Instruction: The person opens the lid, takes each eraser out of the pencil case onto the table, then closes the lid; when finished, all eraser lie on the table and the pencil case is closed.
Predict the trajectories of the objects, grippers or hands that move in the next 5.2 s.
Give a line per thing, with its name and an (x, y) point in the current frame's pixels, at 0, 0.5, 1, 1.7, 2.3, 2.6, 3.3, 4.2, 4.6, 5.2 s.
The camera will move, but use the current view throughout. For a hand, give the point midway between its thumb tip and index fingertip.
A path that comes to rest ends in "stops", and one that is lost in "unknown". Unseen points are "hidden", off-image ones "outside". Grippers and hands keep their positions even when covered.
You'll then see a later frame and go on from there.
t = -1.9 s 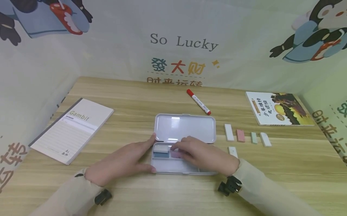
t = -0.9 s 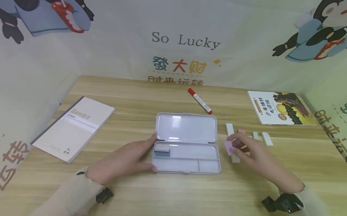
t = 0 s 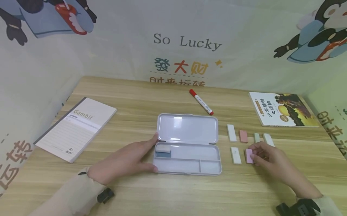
white eraser with small mark: (163, 148) (163, 148) (163, 148) (163, 148) (161, 147) (171, 148) (198, 152) (263, 157) stops
right hand: (240, 150) (239, 149) (218, 139) (167, 146) (158, 146) (160, 144) (193, 146) (253, 151) stops

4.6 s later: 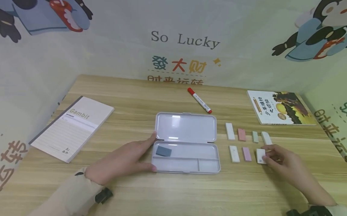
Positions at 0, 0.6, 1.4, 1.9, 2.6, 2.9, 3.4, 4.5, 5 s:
blue eraser: (163, 151) (163, 151) (163, 151) (163, 151) (161, 151) (160, 150) (171, 149) (252, 149) (275, 158)
right hand: (252, 150) (251, 150) (232, 141) (181, 141) (160, 148) (158, 147) (167, 145) (243, 142) (263, 151)

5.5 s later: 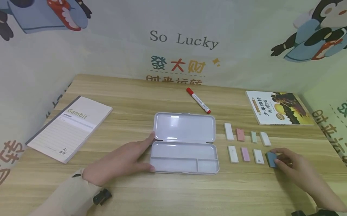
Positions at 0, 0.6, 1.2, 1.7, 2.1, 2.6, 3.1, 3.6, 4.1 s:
white pencil case: (185, 143) (185, 143) (185, 143) (185, 143) (186, 143) (186, 150) (187, 155) (185, 156) (184, 153)
right hand: (261, 151) (261, 151) (225, 129) (207, 122) (210, 121) (210, 133) (202, 155) (200, 154) (200, 151)

